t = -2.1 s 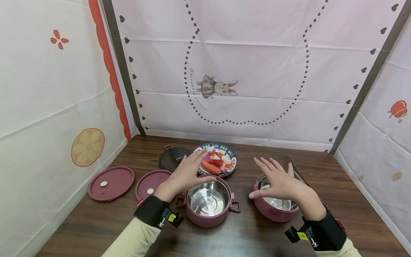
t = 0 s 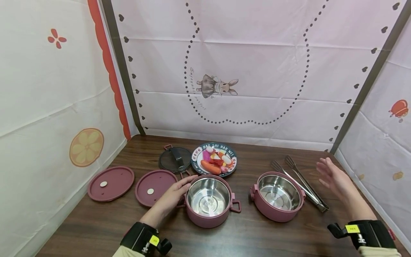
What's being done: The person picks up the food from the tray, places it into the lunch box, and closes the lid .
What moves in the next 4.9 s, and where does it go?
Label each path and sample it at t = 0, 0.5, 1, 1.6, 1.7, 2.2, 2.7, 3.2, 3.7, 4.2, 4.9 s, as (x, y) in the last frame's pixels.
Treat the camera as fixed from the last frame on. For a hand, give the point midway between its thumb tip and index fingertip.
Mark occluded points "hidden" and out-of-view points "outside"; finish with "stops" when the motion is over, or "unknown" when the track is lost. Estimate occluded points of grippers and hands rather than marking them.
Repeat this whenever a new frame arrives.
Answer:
metal tongs: (303, 186) (303, 186) (303, 186) (298, 181) (299, 181) (299, 176) (304, 161) (291, 148) (258, 150) (238, 161) (235, 164)
right hand: (313, 158) (309, 170) (296, 183) (295, 184) (295, 184) (299, 181) (305, 168) (289, 154) (260, 154) (243, 162) (240, 167)

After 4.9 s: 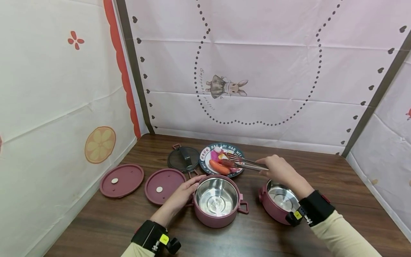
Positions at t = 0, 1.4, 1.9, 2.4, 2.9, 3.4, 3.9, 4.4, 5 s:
metal tongs: (247, 163) (248, 196) (247, 202) (247, 196) (247, 165) (243, 165) (242, 169) (244, 165) (249, 175)
red meat slice: (227, 163) (215, 197) (221, 210) stops
orange sausage: (219, 168) (219, 168) (219, 168) (219, 168) (219, 168) (219, 168) (225, 166) (222, 158) (218, 169)
right hand: (248, 168) (253, 197) (253, 203) (253, 197) (250, 170) (244, 169) (242, 173) (245, 169) (253, 178)

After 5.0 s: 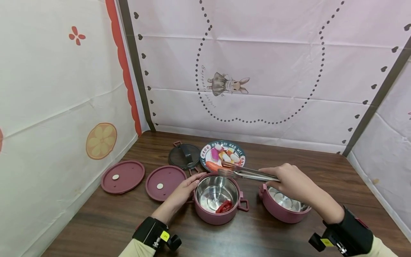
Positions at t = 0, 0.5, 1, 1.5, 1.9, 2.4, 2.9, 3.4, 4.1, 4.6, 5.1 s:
metal tongs: (249, 173) (251, 184) (252, 178) (253, 167) (256, 158) (255, 162) (253, 167) (252, 168) (250, 164) (240, 172) (239, 173)
orange sausage: (218, 167) (224, 184) (224, 198) stops
small pink food piece: (236, 166) (236, 166) (236, 166) (236, 166) (236, 166) (236, 166) (236, 166) (236, 163) (229, 158) (216, 168) (204, 203)
right hand: (254, 176) (256, 186) (257, 181) (257, 172) (260, 165) (257, 167) (255, 172) (253, 173) (252, 170) (243, 176) (243, 178)

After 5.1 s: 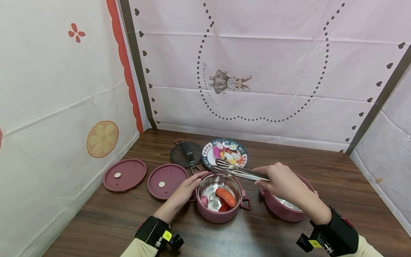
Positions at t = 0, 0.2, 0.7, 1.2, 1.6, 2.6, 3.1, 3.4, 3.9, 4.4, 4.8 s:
metal tongs: (241, 172) (242, 171) (250, 158) (257, 150) (252, 145) (244, 147) (242, 146) (239, 145) (243, 141) (247, 147) (248, 169)
pale green cucumber slice: (233, 147) (233, 147) (233, 147) (233, 147) hidden hidden (228, 144) (226, 143) (223, 138) (219, 144) (216, 168)
right hand: (245, 177) (246, 175) (253, 162) (259, 154) (253, 151) (247, 154) (243, 153) (243, 151) (247, 149) (252, 153) (255, 173)

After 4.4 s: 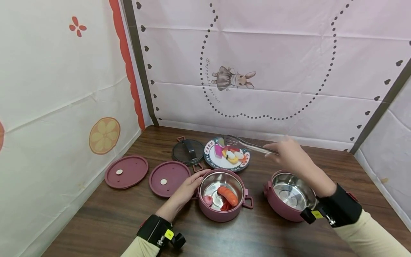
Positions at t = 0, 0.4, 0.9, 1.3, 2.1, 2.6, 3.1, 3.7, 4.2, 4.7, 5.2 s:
metal tongs: (250, 146) (252, 168) (258, 187) (253, 188) (244, 187) (239, 187) (247, 165) (256, 150) (263, 154) (263, 154) (260, 158)
pale green cucumber slice: (222, 142) (219, 167) (217, 206) stops
right hand: (256, 151) (259, 172) (265, 190) (259, 193) (250, 191) (244, 187) (251, 169) (260, 156) (265, 159) (264, 159) (261, 163)

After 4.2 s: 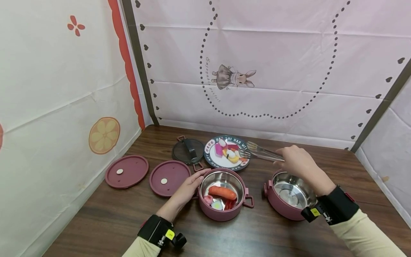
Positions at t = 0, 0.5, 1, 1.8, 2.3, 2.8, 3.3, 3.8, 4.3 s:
metal tongs: (263, 153) (263, 153) (261, 157) (263, 153) (261, 171) (254, 182) (255, 183) (256, 182) (262, 180)
white and orange crab claw: (242, 156) (242, 156) (243, 155) (238, 148) (232, 162) (224, 180) (222, 182) (223, 182) (225, 184)
right hand: (266, 158) (264, 158) (262, 162) (267, 158) (265, 176) (260, 185) (260, 187) (261, 187) (266, 185)

